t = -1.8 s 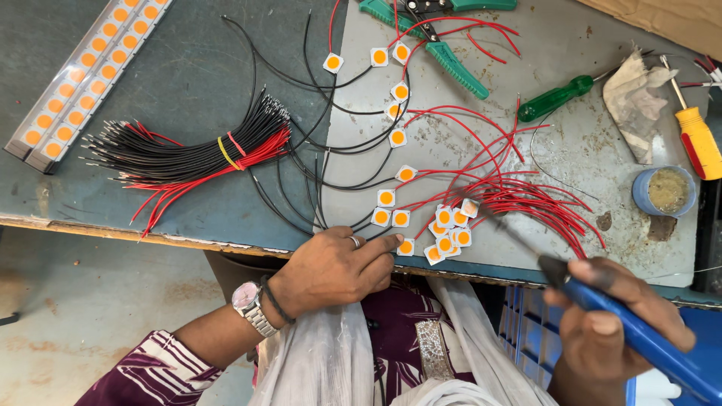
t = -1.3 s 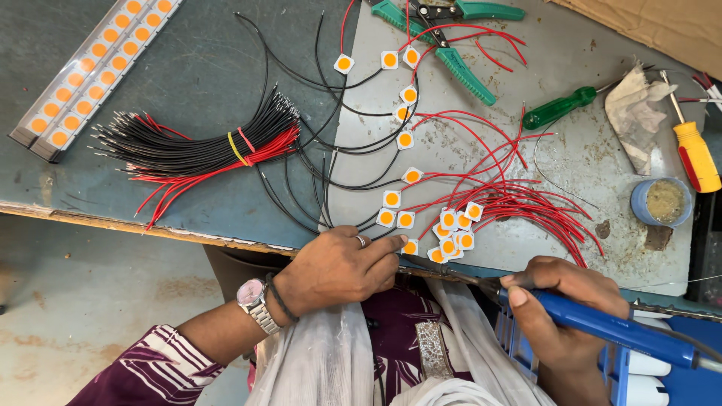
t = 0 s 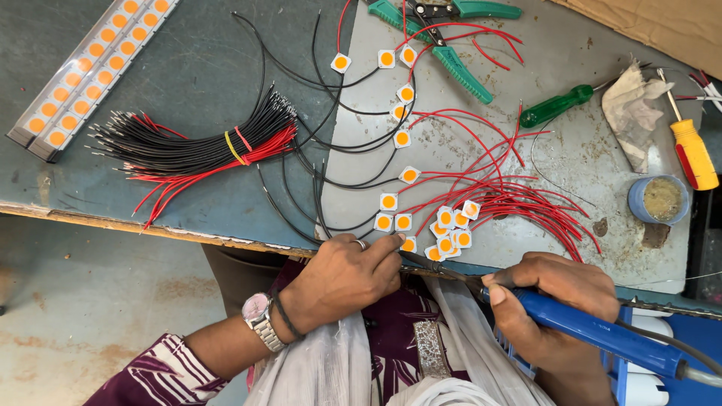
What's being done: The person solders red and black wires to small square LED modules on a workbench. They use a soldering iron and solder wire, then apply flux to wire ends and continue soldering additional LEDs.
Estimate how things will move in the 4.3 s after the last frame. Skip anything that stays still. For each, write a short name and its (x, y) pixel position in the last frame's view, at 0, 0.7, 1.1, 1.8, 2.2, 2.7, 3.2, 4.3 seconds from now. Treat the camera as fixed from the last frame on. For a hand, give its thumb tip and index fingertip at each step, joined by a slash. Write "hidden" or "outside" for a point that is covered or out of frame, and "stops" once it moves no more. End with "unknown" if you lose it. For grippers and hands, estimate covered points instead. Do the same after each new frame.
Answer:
blue soldering iron: (541, 307) (549, 306) (545, 303) (543, 303) (565, 303) (544, 302) (571, 300) (557, 307)
right hand: (491, 283)/(501, 280) (502, 282)/(509, 281) (500, 281)/(509, 279) (499, 281)/(507, 280) (525, 281)/(536, 282) (501, 280)/(509, 279) (531, 278)/(541, 278) (513, 287)/(523, 284)

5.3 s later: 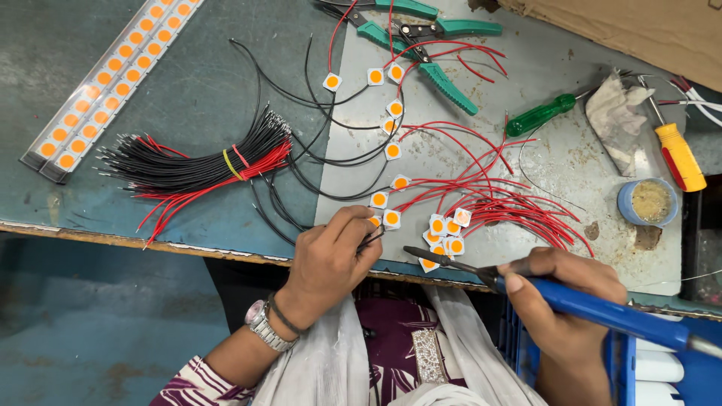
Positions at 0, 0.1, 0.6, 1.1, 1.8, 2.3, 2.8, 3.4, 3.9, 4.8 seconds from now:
blue soldering iron: (553, 294) (544, 289) (532, 293) (535, 233) (434, 226) (442, 226) (442, 224) (509, 255) outside (715, 268)
square LED module with lead: hidden hidden hidden (429, 264) (406, 245) stops
single black wire: hidden hidden hidden (339, 158) (357, 209) (348, 247) (314, 229) stops
left hand: (376, 237)/(369, 230) (376, 238)/(367, 230) (369, 248)/(361, 231) (342, 168)/(337, 161) (358, 218)/(361, 202) (383, 269)/(381, 261) (389, 274)/(379, 266) (393, 274)/(383, 262) (393, 264)/(383, 261) (389, 265)/(381, 265)
right hand: (513, 277)/(516, 271) (505, 271)/(512, 268) (496, 277)/(501, 269) (499, 243)/(523, 217) (401, 254)/(419, 228) (412, 251)/(428, 230) (412, 254)/(427, 227) (492, 278)/(512, 253) outside outside

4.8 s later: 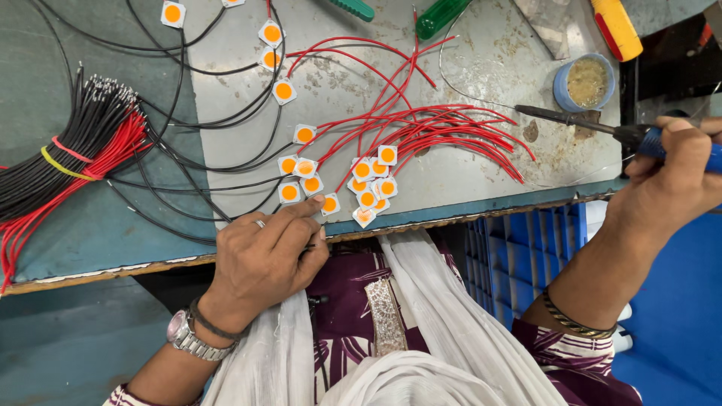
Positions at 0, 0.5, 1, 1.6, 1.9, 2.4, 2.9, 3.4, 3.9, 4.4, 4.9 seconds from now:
blue soldering iron: (654, 141) (636, 170) (513, 218) (472, 222) (485, 219) (472, 218) (487, 212) (471, 217) (494, 213) (427, 169) (375, 189)
square LED module with lead: (329, 204) (330, 204) (330, 203) (330, 202) (332, 202) (332, 201) (332, 202) (333, 202) (332, 203) (325, 188) (327, 172)
left hand: (317, 229)/(307, 233) (326, 237)/(310, 227) (329, 237)/(311, 230) (328, 242)/(311, 234) (329, 242)/(312, 232) (330, 243)/(313, 231) (330, 238)/(312, 228) (330, 237)/(312, 230) (329, 237)/(313, 228) (322, 222)/(302, 216) (296, 224)/(295, 206)
right hand: (678, 131)/(673, 135) (648, 184)/(642, 187) (480, 210)/(489, 204) (421, 216)/(434, 213) (431, 210)/(449, 210) (421, 211)/(431, 205) (440, 203)/(448, 194) (422, 211)/(434, 208) (449, 204)/(459, 199) (395, 207)/(407, 179) (349, 217)/(358, 205)

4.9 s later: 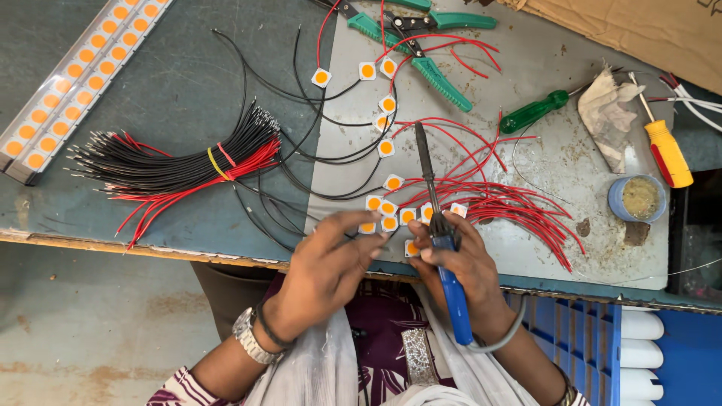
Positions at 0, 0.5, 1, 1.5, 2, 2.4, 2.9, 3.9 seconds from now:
blue soldering iron: (443, 242) (446, 243) (496, 253) (587, 305) (553, 294) (542, 297) (554, 294) (555, 309)
left hand: (372, 255)/(380, 240) (391, 275)/(389, 267) (399, 276)/(391, 269) (399, 275)/(392, 263) (401, 277)/(394, 265) (402, 275)/(396, 264) (401, 272)/(396, 262) (402, 269)/(396, 262)
right hand: (411, 262)/(429, 253) (414, 258)/(433, 251) (468, 270)/(481, 249) (567, 291)/(575, 279) (508, 277)/(512, 268) (498, 278)/(504, 269) (512, 273)/(514, 266) (504, 285)/(511, 277)

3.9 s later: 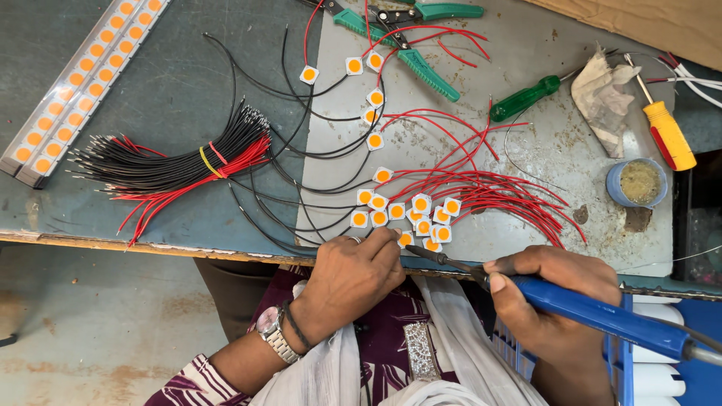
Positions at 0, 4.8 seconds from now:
left hand: (395, 260)/(388, 254) (319, 238)/(308, 147)
right hand: (491, 271)/(498, 263) outside

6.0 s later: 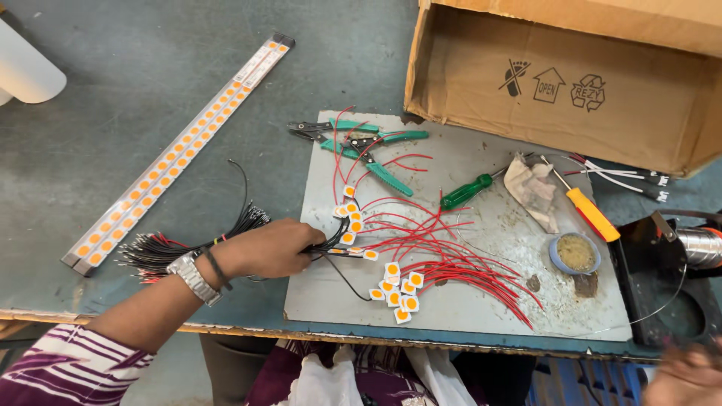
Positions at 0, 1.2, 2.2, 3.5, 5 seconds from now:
bunch of LED modules with red and black wires: (351, 223) (350, 245) (299, 174) hidden (108, 111)
teal wire stripper: (370, 156) (370, 156) (363, 201) (369, 200) (369, 200)
left hand: (306, 259)/(311, 253) (323, 300)/(303, 285) (245, 175)/(213, 166) unknown
right hand: (701, 326)/(714, 318) (341, 292)/(343, 288) (378, 266)/(379, 227) (358, 260)/(367, 241) (545, 261)/(542, 257)

